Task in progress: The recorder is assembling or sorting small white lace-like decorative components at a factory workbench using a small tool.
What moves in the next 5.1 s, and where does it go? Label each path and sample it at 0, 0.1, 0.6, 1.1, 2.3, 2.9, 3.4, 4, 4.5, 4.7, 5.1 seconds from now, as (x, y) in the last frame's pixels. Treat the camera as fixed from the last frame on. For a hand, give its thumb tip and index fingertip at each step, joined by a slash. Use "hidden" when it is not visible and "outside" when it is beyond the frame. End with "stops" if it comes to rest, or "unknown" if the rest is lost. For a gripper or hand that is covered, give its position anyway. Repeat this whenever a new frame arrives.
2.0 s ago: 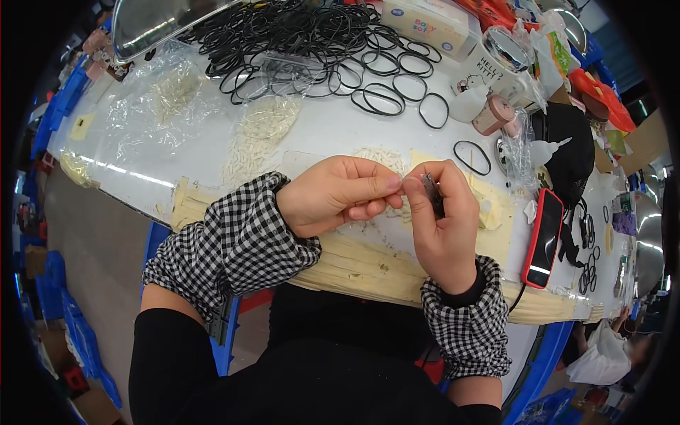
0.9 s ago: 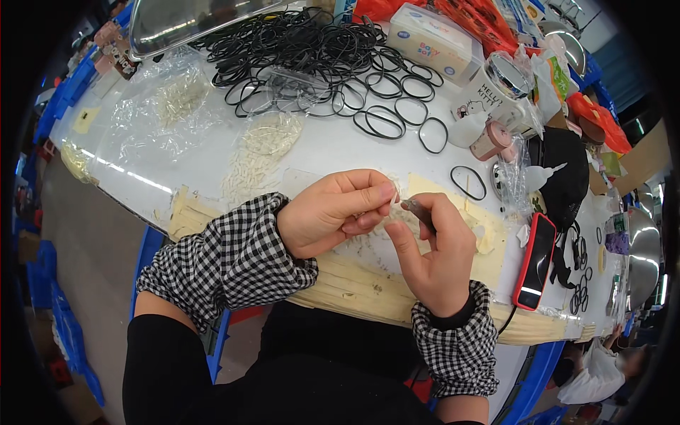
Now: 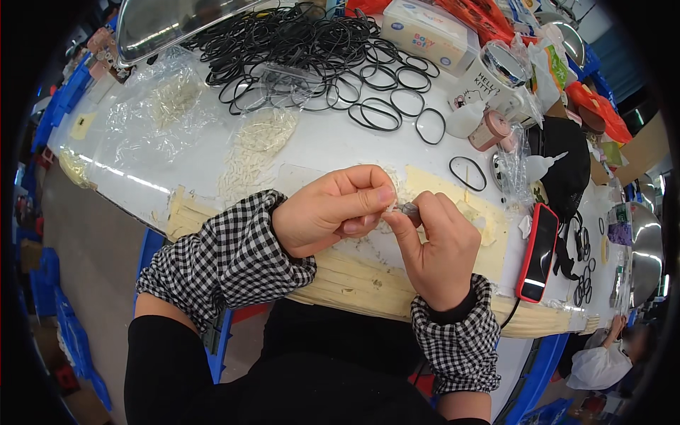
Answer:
small metal craft knife: (410, 212) (408, 214) (409, 215) (395, 221) (424, 217) (411, 212) (410, 212) (387, 226) (362, 240) (380, 223) (430, 212)
left hand: (386, 188)/(388, 204) (385, 190)/(388, 205) (389, 189)/(389, 206) (343, 147)/(355, 156) (391, 190)/(396, 203) (387, 186)/(390, 213) (387, 186)/(390, 211) (344, 145)/(353, 151) (347, 147)/(353, 154) (354, 150)/(362, 157) (390, 191)/(394, 200)
right hand: (383, 215)/(416, 222) (384, 216)/(417, 224) (383, 216)/(415, 226) (383, 227)/(396, 221) (397, 211)/(405, 211) (382, 217)/(416, 222) (383, 213)/(415, 221) (374, 236)/(388, 228) (373, 234)/(374, 230) (387, 218)/(388, 213) (410, 203)/(414, 200)

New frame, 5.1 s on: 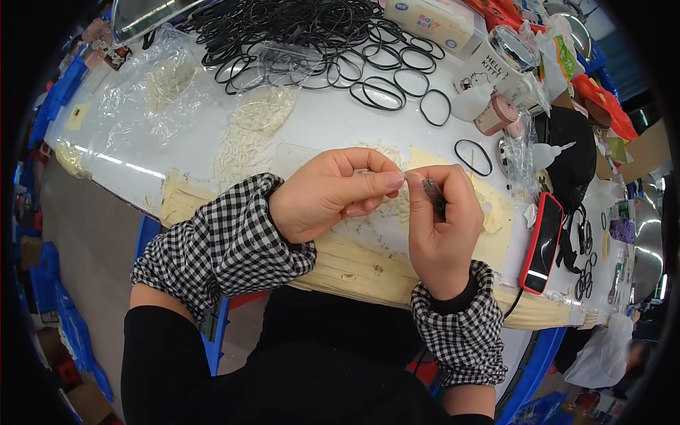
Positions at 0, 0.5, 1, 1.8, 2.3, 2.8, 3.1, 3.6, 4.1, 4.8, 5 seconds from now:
small metal craft knife: (435, 195) (422, 186) (415, 194) (419, 191) (396, 204) (451, 197) (453, 198) (417, 183) (414, 192) stops
handful of small white pieces: hidden hidden hidden (357, 191) (345, 164) hidden hidden hidden hidden hidden hidden
small white piece: (405, 175) (398, 177) (397, 191) hidden hidden hidden hidden hidden hidden hidden hidden
small white piece: hidden hidden hidden hidden hidden (406, 183) (403, 188) (396, 181) (395, 187) stops
left hand: (393, 172)/(397, 182) (390, 166)/(394, 186) (392, 175)/(392, 195) (382, 159)/(383, 179) (357, 133)/(362, 146) (393, 178)/(400, 191) (396, 181)/(404, 192) (389, 166)/(400, 186) (392, 170)/(398, 191) stops
right hand: (413, 186)/(418, 182) (389, 196)/(414, 195) (384, 200)/(417, 210) (388, 199)/(418, 206) (389, 217)/(402, 206) (410, 185)/(421, 184) (410, 184)/(428, 178) (386, 195)/(419, 194) (386, 196)/(419, 208) stops

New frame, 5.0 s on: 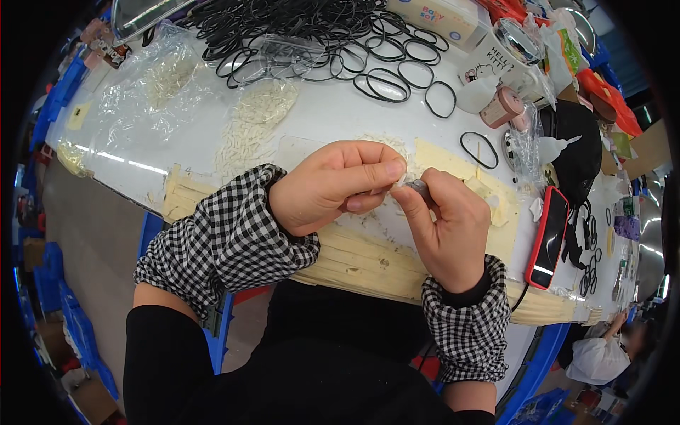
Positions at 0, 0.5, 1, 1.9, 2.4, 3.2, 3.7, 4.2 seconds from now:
small metal craft knife: (419, 188) (432, 184) (452, 191) (422, 187) (420, 192) stops
small white piece: (399, 182) (401, 166) (405, 172) (401, 181) stops
left hand: (401, 163)/(401, 186) (395, 154)/(398, 172) (395, 158)/(385, 175) (398, 162)/(403, 183) (399, 161)/(396, 184) (397, 163)/(404, 182) (398, 162)/(398, 184) (399, 163)/(397, 186)
right hand: (392, 191)/(426, 205) (392, 192)/(420, 196) (410, 188)/(415, 184) (388, 192)/(425, 198) stops

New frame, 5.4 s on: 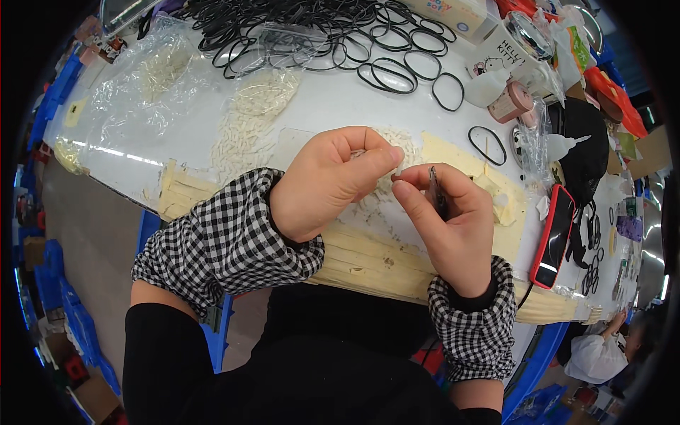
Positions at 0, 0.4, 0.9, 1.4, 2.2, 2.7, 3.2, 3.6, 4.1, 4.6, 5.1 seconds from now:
small metal craft knife: (435, 191) (458, 191) (401, 196) (424, 183) (440, 231) (440, 194) (429, 199) (429, 197) (429, 198) (430, 198) (439, 193)
handful of small white pieces: (357, 155) (352, 163) (340, 144) (347, 183) hidden hidden hidden hidden hidden hidden hidden
small white piece: (397, 171) (379, 144) hidden hidden hidden hidden hidden hidden hidden hidden hidden
left hand: (394, 151)/(384, 169) (373, 126)/(378, 149) (343, 100)/(355, 120) (362, 149)/(381, 159) (414, 182)/(415, 195) (408, 176)/(416, 194) (405, 181)/(415, 194) (404, 176)/(413, 195) (404, 175)/(409, 194) (404, 177)/(411, 199) (387, 152)/(388, 180)
right hand: (399, 192)/(403, 184) (416, 181)/(422, 181) (396, 202)/(402, 194) (419, 188)/(420, 180) (411, 205)/(429, 205) (400, 215)/(436, 197) (398, 210)/(433, 211) (399, 205)/(435, 209) (398, 205)/(433, 211) (398, 206)/(433, 210) (405, 202)/(439, 202)

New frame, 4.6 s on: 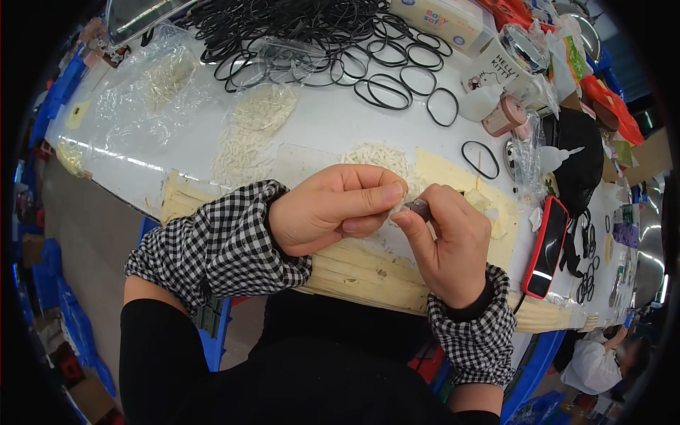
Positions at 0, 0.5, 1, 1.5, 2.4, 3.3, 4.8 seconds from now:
small metal craft knife: (420, 207) (429, 202) (395, 216) (410, 207) (422, 198) (416, 205) (433, 213)
left hand: (394, 186)/(401, 207) (378, 163)/(379, 188) (359, 135)/(367, 154) (360, 132)/(368, 154) (387, 168)/(393, 187) (390, 181)/(401, 190) (393, 188)/(400, 200)
right hand: (389, 214)/(423, 219) (396, 210)/(429, 211) (398, 223)/(403, 214) (405, 215)/(410, 204) (391, 209)/(422, 203) (388, 208)/(423, 217) (400, 213)/(412, 207)

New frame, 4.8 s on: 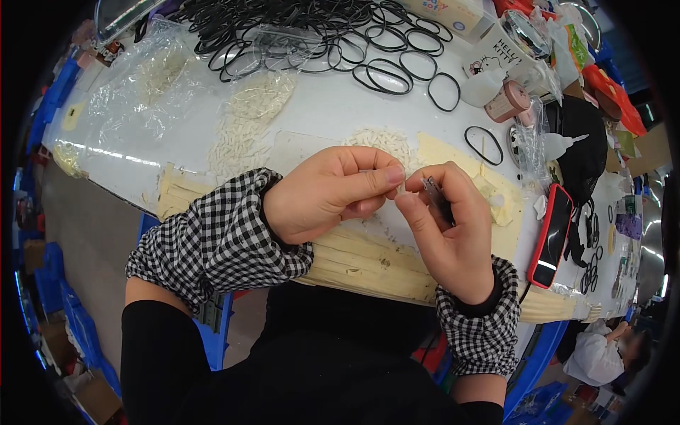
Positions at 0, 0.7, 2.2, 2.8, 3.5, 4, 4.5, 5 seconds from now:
small metal craft knife: (438, 199) (440, 203) (419, 189) (418, 192) (417, 192) (410, 192) (450, 201) (452, 200)
left hand: (396, 173)/(403, 186) (391, 167)/(399, 179) (392, 159)/(396, 188) (393, 165)/(405, 189) (359, 127)/(370, 135) (372, 136)/(379, 146) (398, 168)/(403, 183) (394, 161)/(398, 181)
right hand: (403, 199)/(416, 193) (419, 200)/(417, 173) (389, 196)/(426, 201) (390, 198)/(425, 207) (406, 201)/(418, 193) (409, 199)/(417, 186) (407, 190)/(420, 182) (410, 191)/(419, 182)

